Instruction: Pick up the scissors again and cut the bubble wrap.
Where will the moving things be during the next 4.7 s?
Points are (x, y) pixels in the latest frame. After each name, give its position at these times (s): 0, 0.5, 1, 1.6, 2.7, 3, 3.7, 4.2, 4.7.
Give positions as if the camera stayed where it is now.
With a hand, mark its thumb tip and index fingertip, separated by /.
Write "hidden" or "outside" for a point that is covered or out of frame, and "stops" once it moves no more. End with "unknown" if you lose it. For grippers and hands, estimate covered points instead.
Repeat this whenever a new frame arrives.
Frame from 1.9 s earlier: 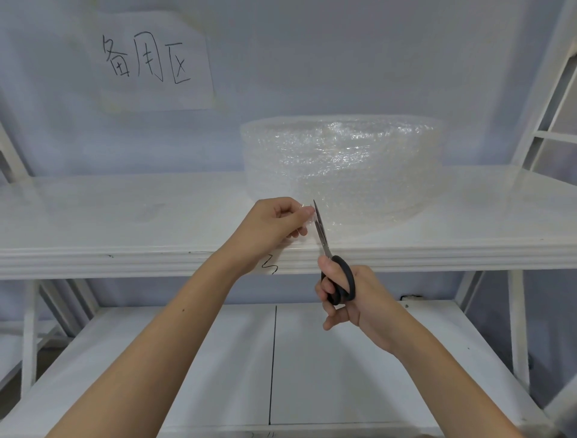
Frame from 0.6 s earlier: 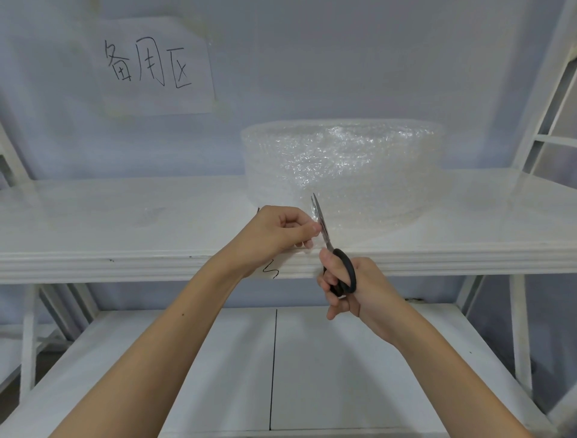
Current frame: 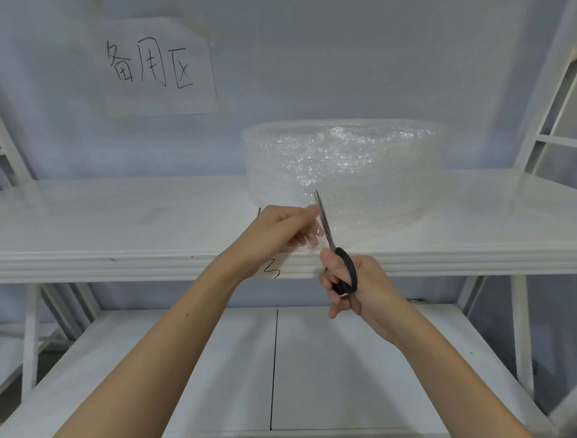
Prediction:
black-handled scissors: (334, 252) (337, 257) (336, 248) (334, 244) (334, 243) (335, 238) (330, 227) (328, 217) (326, 210)
left hand: (318, 206)/(321, 234) (322, 212)/(319, 233) (326, 218)/(319, 241) (324, 219)/(316, 241) (319, 212)/(320, 231) (322, 215)/(322, 232) (320, 222)/(326, 235) (319, 221)/(319, 236) (317, 218)/(318, 235)
right hand: (318, 253)/(334, 285) (321, 251)/(334, 290) (323, 246)/(330, 283) (320, 245)/(336, 277) (319, 241)/(336, 276) (320, 235)/(334, 271) (316, 222)/(332, 260) (313, 215)/(329, 252) (313, 206)/(329, 242)

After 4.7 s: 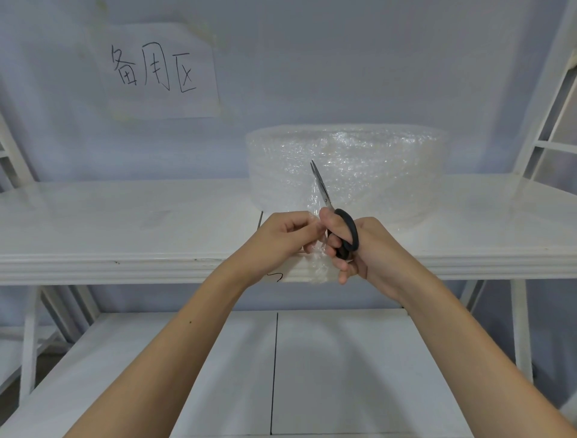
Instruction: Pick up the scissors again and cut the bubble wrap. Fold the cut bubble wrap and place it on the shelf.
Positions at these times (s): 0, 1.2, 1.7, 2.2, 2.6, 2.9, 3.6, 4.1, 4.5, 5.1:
black-handled scissors: (334, 215) (456, 191) (453, 196) (449, 211) (431, 228) (418, 231) stops
strip of clear bubble wrap: (318, 232) (320, 230) (321, 231) (321, 233) (321, 233) (319, 231) (250, 220) (231, 222) (232, 237) (243, 244)
left hand: (321, 222)/(321, 239) (320, 220)/(320, 239) (321, 221)/(320, 242) (321, 222)/(320, 243) (321, 224)/(320, 242) (320, 220)/(328, 229) (248, 210)/(255, 213) (226, 216)/(233, 206) (220, 220)/(234, 211) (237, 218)/(246, 211)
right hand: (317, 210)/(333, 246) (421, 193)/(420, 214) (431, 191)/(424, 222) (436, 214)/(455, 245) (441, 216)/(455, 237) (417, 205)/(423, 219) (249, 220)/(257, 216) (235, 219)/(235, 215) (223, 216)/(218, 232) (238, 232)/(229, 236)

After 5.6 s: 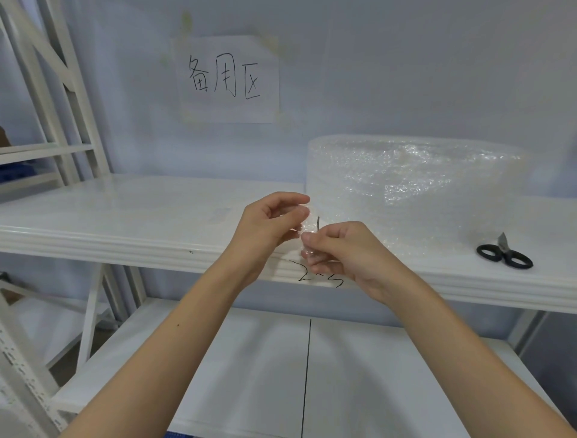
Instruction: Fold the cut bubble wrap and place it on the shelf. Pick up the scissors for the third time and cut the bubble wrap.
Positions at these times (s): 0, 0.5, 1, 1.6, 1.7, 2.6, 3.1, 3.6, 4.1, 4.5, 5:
strip of clear bubble wrap: (308, 240) (310, 235) (312, 232) (313, 223) (315, 225) (312, 218) (257, 218) (238, 221) (228, 214) (235, 215) (244, 217)
left hand: (306, 211)/(310, 202) (312, 214)/(317, 219) (309, 213)/(315, 208) (307, 207)/(315, 210) (309, 212)/(317, 221) (305, 214)/(308, 217) (254, 210)/(253, 214) (234, 214)/(234, 216) (222, 202)/(225, 207) (297, 196)/(295, 209) (386, 220)/(380, 241)
right hand: (301, 235)/(300, 247) (302, 240)/(301, 251) (307, 249)/(307, 243) (313, 219)/(311, 235) (314, 216)/(312, 234) (317, 212)/(310, 223) (330, 221)/(322, 227) (343, 221)/(332, 225) (355, 222)/(344, 225) (502, 226)/(487, 230) (499, 247)/(536, 270)

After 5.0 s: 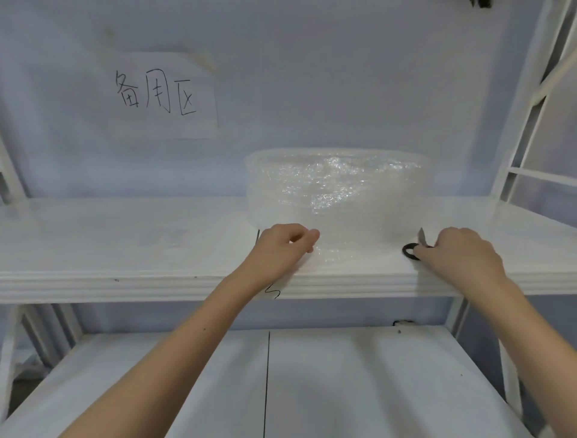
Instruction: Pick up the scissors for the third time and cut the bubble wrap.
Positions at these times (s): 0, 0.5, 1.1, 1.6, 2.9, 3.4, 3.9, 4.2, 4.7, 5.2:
black-handled scissors: (419, 247) (438, 259) (418, 275) (365, 314) (347, 285) (352, 278) (349, 275) (347, 273) (346, 267) (346, 274)
left hand: (315, 228)/(313, 249) (316, 244)/(319, 252) (320, 251)/(321, 259) (322, 248)/(321, 257) (321, 249)/(321, 262) (321, 249)/(320, 261) (324, 252)/(324, 264) (323, 254)/(326, 266) (325, 263)/(324, 274) (323, 226)/(323, 250)
right hand: (413, 244)/(442, 262) (430, 257)/(454, 257) (397, 292)/(391, 296) (346, 318)/(368, 354) (330, 303)/(330, 320) (337, 289)/(350, 313) (340, 277)/(349, 307) (336, 273)/(347, 305) (335, 263)/(343, 300) (334, 277)/(347, 307)

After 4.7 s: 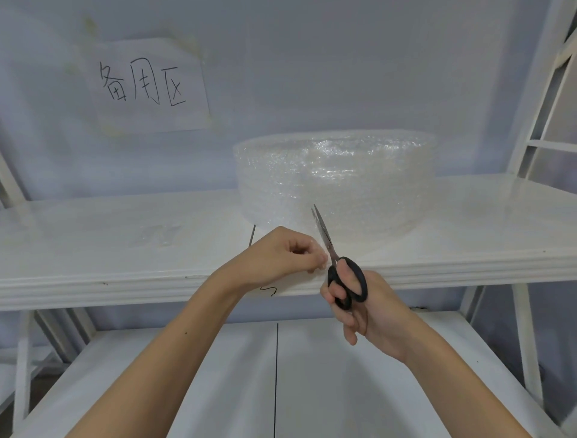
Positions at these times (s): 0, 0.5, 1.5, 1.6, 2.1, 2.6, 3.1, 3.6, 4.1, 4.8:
black-handled scissors: (338, 264) (340, 271) (334, 264) (334, 260) (332, 250) (330, 238) (332, 244) (324, 230) (330, 211) (438, 210)
strip of clear bubble wrap: hidden hidden (316, 248) (316, 248) (319, 250) (322, 254) (318, 245) (316, 242) (319, 244) (312, 231)
left hand: (322, 256)/(321, 269) (318, 217)/(319, 242) (320, 225)/(311, 252) (319, 226)/(313, 253) (320, 231)/(319, 255) (325, 239)/(323, 262) (317, 206)/(317, 231) (309, 217)/(309, 233) (315, 227)/(315, 244) (310, 220)/(308, 241)
right hand: (330, 257)/(341, 298) (329, 274)/(345, 305) (323, 265)/(335, 300) (323, 259)/(335, 297) (318, 245)/(335, 287) (317, 235)/(335, 277) (321, 247)/(339, 280) (316, 229)/(333, 266) (323, 208)/(332, 247) (415, 206)/(426, 238)

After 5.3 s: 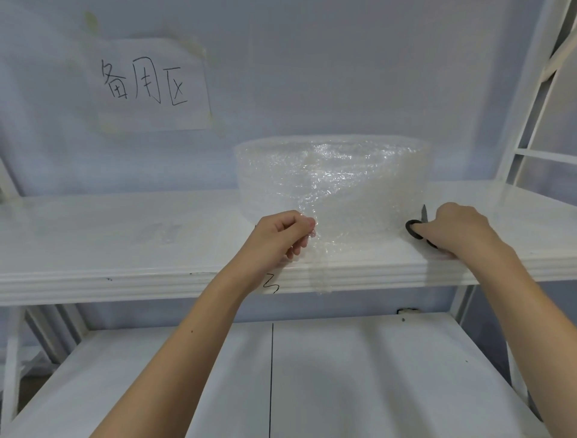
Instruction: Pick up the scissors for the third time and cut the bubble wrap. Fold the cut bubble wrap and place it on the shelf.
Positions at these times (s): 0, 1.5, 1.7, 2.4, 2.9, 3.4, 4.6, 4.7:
strip of clear bubble wrap: (315, 231) (293, 250) (288, 251) (282, 253) (285, 252) (282, 228) (271, 219) (271, 218)
left hand: (314, 220)/(312, 239) (281, 214)/(293, 211) (278, 220)/(292, 214) (277, 239)/(286, 228) (286, 247)/(285, 207) (280, 232)/(285, 246) (262, 226)/(265, 232) (263, 228)/(266, 235)
right hand: (412, 227)/(439, 237) (289, 250)/(287, 255) (284, 246)/(279, 251) (287, 235)/(273, 246) (278, 230)/(274, 237) (278, 204)/(274, 212) (277, 190)/(275, 206) (277, 190)/(275, 204)

